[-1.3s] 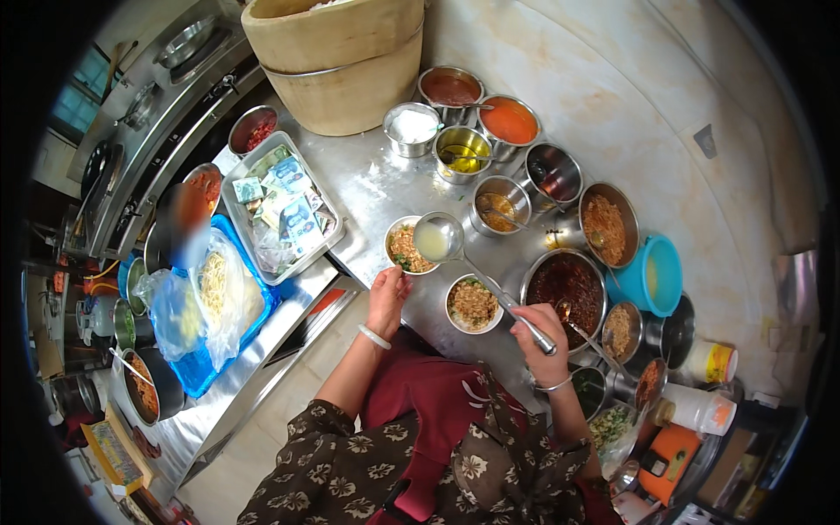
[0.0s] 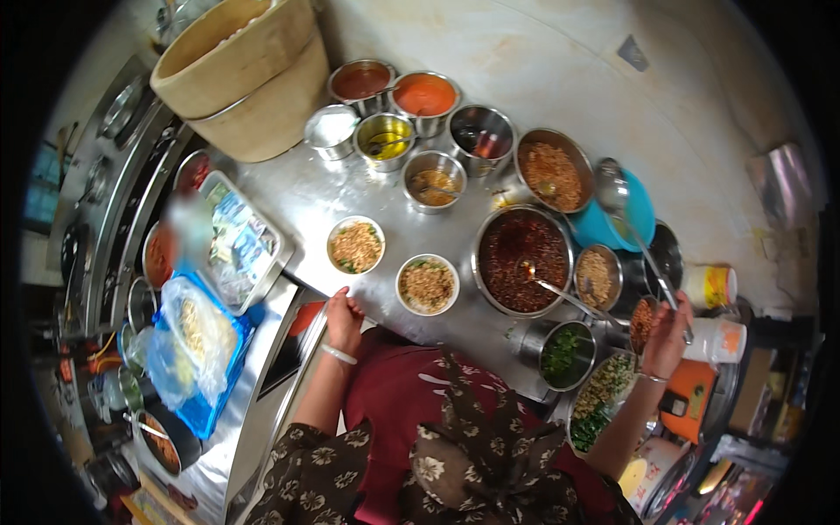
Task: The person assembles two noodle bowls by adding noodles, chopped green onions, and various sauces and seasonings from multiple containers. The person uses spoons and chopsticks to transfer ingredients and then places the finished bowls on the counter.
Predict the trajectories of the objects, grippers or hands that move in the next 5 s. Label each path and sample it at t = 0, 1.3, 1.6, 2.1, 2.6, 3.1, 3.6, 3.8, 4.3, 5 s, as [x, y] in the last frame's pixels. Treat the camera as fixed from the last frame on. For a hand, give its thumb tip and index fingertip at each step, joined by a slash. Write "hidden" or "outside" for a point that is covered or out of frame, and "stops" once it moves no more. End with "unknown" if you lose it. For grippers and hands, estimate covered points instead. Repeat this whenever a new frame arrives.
paper bowl of topped noodles: [356, 245] [359, 250] [361, 250] [355, 249] [416, 354] outside outside outside outside outside
paper bowl of topped noodles: [427, 285] [427, 285] [431, 286] [427, 298] [429, 460] outside outside outside stops
left hand: [343, 291]/[347, 288] [337, 265]/[338, 274] [344, 266]/[335, 274] [329, 255]/[329, 257] [393, 337]/[393, 336] [448, 510]/[449, 508] outside outside [501, 520]/[493, 509] outside
right hand: [686, 305]/[679, 290] [521, 332]/[514, 322] [449, 310]/[445, 309] [421, 319]/[411, 324] [415, 460]/[414, 450] outside outside outside outside outside

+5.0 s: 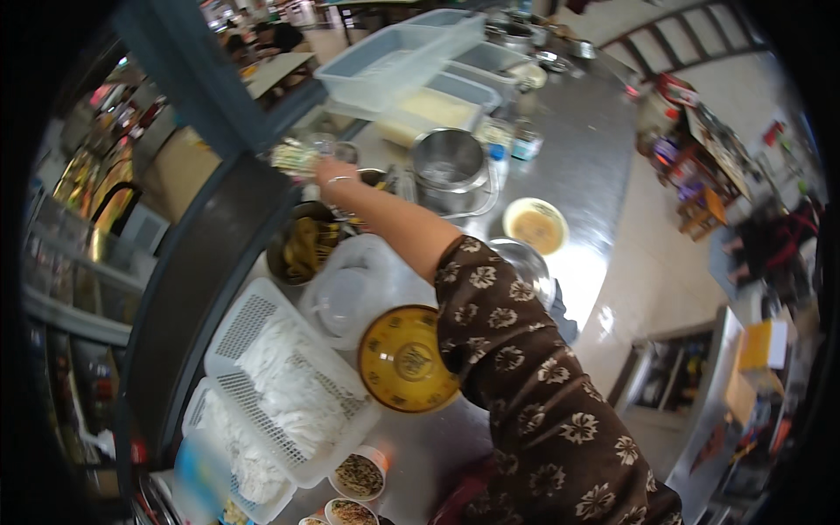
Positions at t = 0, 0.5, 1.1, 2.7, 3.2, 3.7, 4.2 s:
small yellow disposable utensil: hidden [315, 173] [482, 506] [360, 453] hidden hidden hidden
clear plastic wrapper: hidden [316, 166] [490, 510] outside outside [473, 516] [495, 494]
left hand: [370, 480]/[367, 476] [380, 492]/[370, 487] [485, 513]/[489, 504] outside outside [457, 516]/[464, 502] [489, 500]/[489, 491]
right hand: [325, 191]/[323, 175] [329, 158]/[336, 153] [513, 512]/[494, 502] [377, 455]/[383, 448] [385, 515]/[367, 499] outside/[476, 508] [519, 498]/[513, 493]

